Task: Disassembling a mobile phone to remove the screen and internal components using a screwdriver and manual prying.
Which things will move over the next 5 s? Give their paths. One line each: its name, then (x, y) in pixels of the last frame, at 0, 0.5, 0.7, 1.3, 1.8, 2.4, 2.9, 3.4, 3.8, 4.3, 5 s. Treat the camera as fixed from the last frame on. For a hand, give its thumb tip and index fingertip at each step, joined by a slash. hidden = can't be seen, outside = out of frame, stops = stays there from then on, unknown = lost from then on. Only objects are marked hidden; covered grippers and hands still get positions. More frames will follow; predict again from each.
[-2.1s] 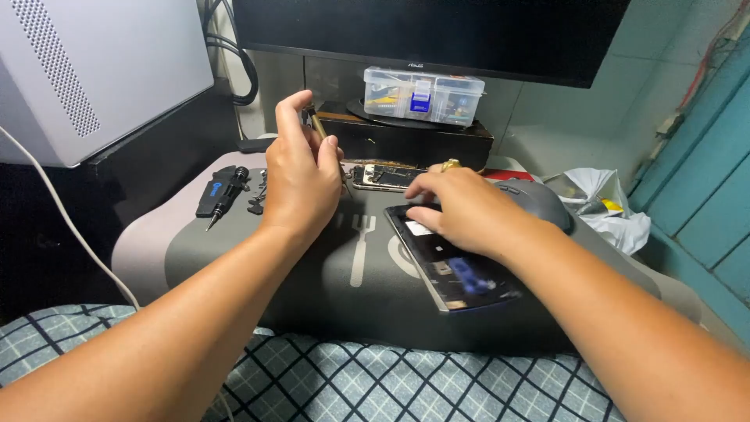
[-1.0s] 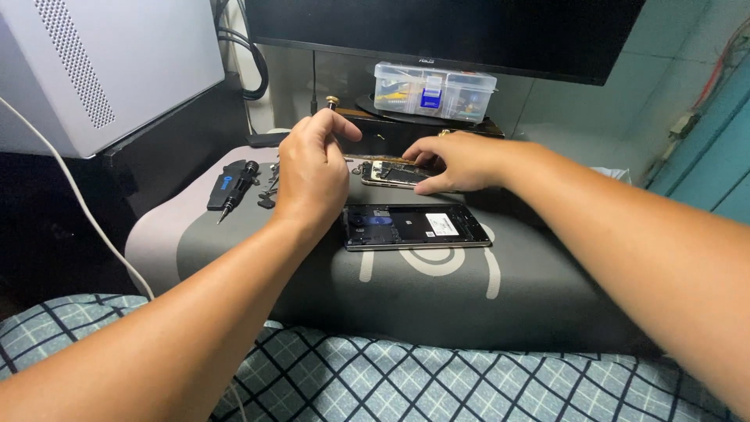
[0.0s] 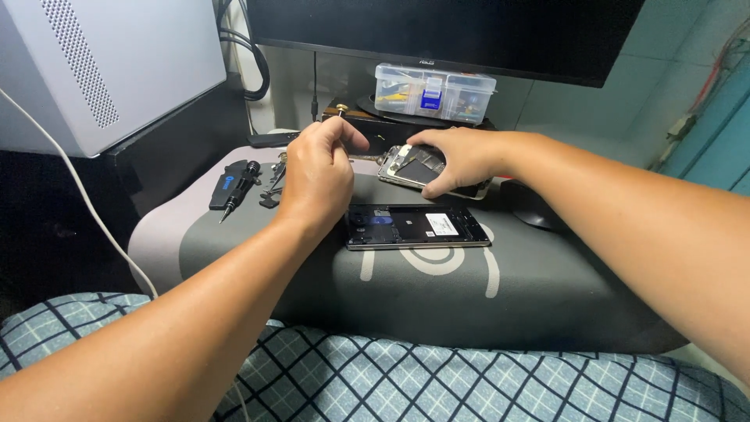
gold precision screwdriver: (341, 141) (331, 134) (328, 132) (325, 134) (332, 138) (337, 142) (340, 144) (337, 143) (332, 140) (339, 130) (250, 183)
black phone with white label: (417, 227) (417, 227) (408, 224) (414, 182) (432, 181) stops
white-framed phone screen: (431, 171) (454, 217) (455, 205) (446, 168) (432, 206) (428, 222) stops
gold phone rear housing: (425, 183) (444, 230) (446, 217) (441, 178) (426, 217) (424, 232) stops
narrow phone logic board: (427, 161) (437, 202) (441, 191) (437, 157) (421, 194) (415, 212) (413, 212) (407, 177) (394, 192) (415, 197) (415, 197)
left hand: (329, 142)/(364, 147) (313, 136)/(347, 131) (313, 135)/(345, 129) (315, 138)/(346, 132) (316, 137)/(347, 133) (320, 144)/(355, 145) (324, 147)/(358, 148) (322, 147)/(357, 145) (322, 146)/(357, 147) (330, 133)/(337, 105) (235, 193)/(242, 178)
right hand: (422, 194)/(413, 142) (440, 252)/(431, 193) (438, 243)/(436, 188) (430, 192)/(440, 150) (411, 235)/(415, 186) (423, 224)/(428, 187) (430, 215)/(430, 213) (418, 178)/(423, 175) (395, 183)/(401, 180) (455, 173)/(453, 183) (467, 155)/(456, 183)

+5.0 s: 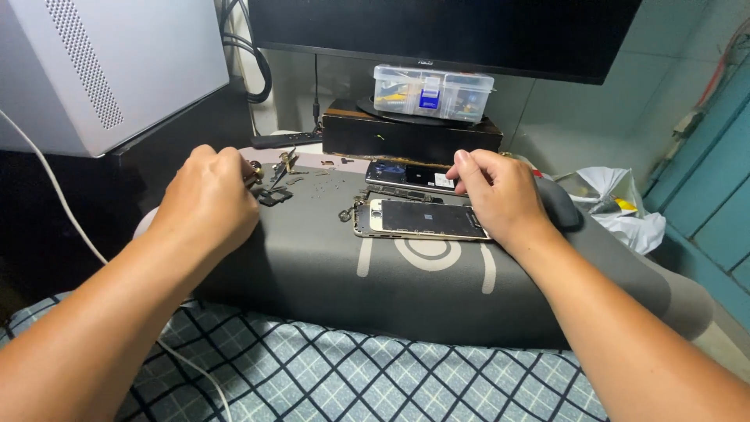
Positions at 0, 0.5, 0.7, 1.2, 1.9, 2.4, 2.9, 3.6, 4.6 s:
gold precision screwdriver: (244, 181) (251, 190) (251, 191) (248, 197) stops
white-framed phone screen: (427, 218) (427, 218) (427, 218) (429, 219) (428, 196) (468, 149) (472, 157) (482, 162) (471, 183)
thin silver metal shield plate: hidden hidden hidden hidden hidden hidden (421, 182) (406, 150) (419, 157)
left hand: (233, 192)/(241, 178) (238, 199)/(241, 185) (307, 196)/(313, 168) (410, 238)/(406, 193) (412, 213)/(399, 173) (449, 185)/(430, 138) (444, 173)/(412, 139) (382, 161)/(381, 160) (388, 164)/(386, 145)
right hand: (460, 153)/(451, 181) (463, 153)/(453, 179) (485, 140)/(465, 167) (525, 129)/(474, 158) (531, 126)/(483, 149) (500, 133)/(482, 168) (492, 144)/(483, 157) (511, 138)/(496, 144) (468, 135)/(464, 105)

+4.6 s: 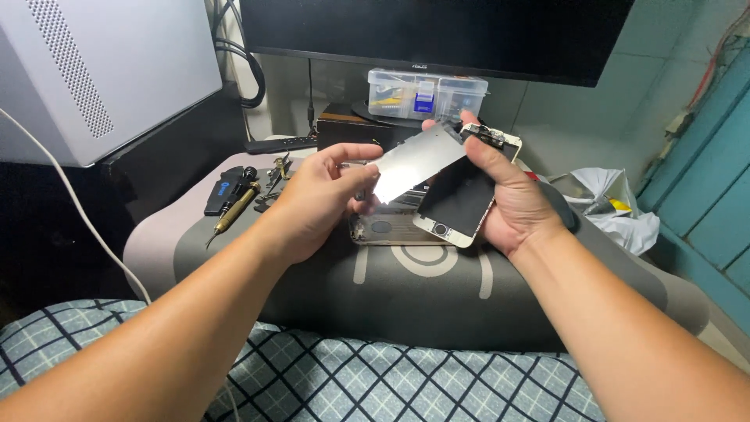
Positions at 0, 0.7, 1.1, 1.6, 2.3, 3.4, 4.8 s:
white-framed phone screen: (466, 188) (466, 188) (459, 185) (447, 180) (439, 181) (434, 177) (421, 161)
thin silver metal shield plate: (414, 163) (425, 162) (419, 149) (432, 167) (429, 169) (433, 174) (420, 161)
left hand: (382, 170)/(380, 151) (411, 200)/(395, 169) (405, 179)/(389, 161) (408, 190)/(393, 167) (412, 192)/(396, 177) (418, 212)/(403, 180) (364, 169)/(359, 149)
right hand: (463, 141)/(459, 110) (471, 139)/(462, 116) (511, 132)/(464, 134) (504, 138)/(479, 123) (481, 143)/(460, 121) (464, 175)/(461, 118) (441, 163)/(437, 128)

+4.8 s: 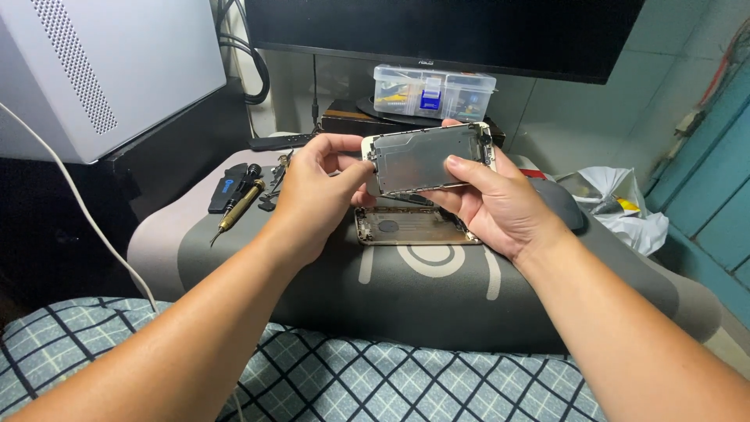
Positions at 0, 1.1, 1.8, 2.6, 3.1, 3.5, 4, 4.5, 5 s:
left hand: (371, 167)/(365, 146) (375, 175)/(374, 146) (375, 172)/(377, 151) (368, 172)/(374, 159) (364, 171)/(373, 164) (360, 167)/(377, 156) (371, 175)/(381, 162) (366, 177)/(378, 164) (385, 170)/(383, 160)

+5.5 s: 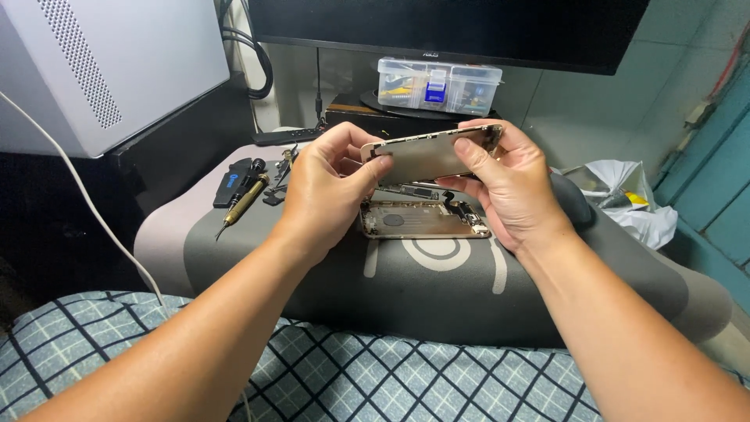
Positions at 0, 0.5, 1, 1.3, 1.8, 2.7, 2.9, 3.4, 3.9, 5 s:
gold precision screwdriver: (243, 205) (243, 205) (243, 205) (247, 200) (254, 192) (252, 138) (274, 140) (289, 151) (291, 153) (306, 171)
white-framed phone screen: (430, 156) (431, 157) (445, 160) (445, 163) (444, 165) (441, 166) stops
thin silver metal shield plate: (429, 158) (430, 159) (444, 161) (444, 164) (443, 166) (439, 169) stops
left hand: (391, 160)/(387, 151) (394, 162)/(388, 154) (410, 173)/(394, 154) (259, 181)/(255, 176) (243, 199)/(236, 197) (265, 139)/(267, 154) (277, 144)/(224, 118) (298, 155)/(260, 118) (295, 153)/(255, 121) (307, 172)/(282, 131)
right hand: (457, 141)/(463, 126) (466, 133)/(463, 130) (479, 133)/(478, 132) (480, 133)/(481, 133) (481, 138)/(482, 135) (477, 138)/(478, 136) stops

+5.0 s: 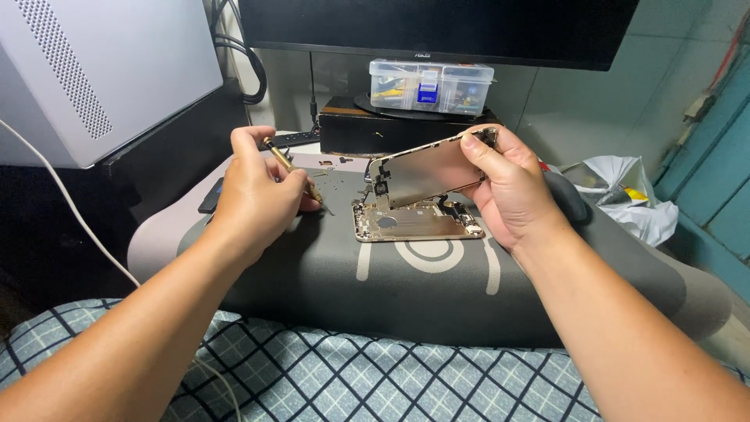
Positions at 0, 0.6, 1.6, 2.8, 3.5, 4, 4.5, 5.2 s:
gold precision screwdriver: (296, 175) (299, 171) (295, 176) (291, 175) (352, 83) (382, 92) (391, 84) (377, 113)
left hand: (298, 176)/(273, 135) (312, 171)/(275, 135) (308, 173)/(271, 142) (305, 173)/(268, 144) (359, 77)/(317, 41) (382, 84)/(345, 51) (399, 84)/(362, 39) (366, 104)/(328, 83)
right hand: (465, 140)/(467, 138) (466, 141)/(466, 138) (466, 141)/(466, 137) (464, 142)/(464, 138) (459, 150)/(460, 149) (455, 146)/(452, 144) (456, 147)/(454, 146) (450, 147)/(452, 142)

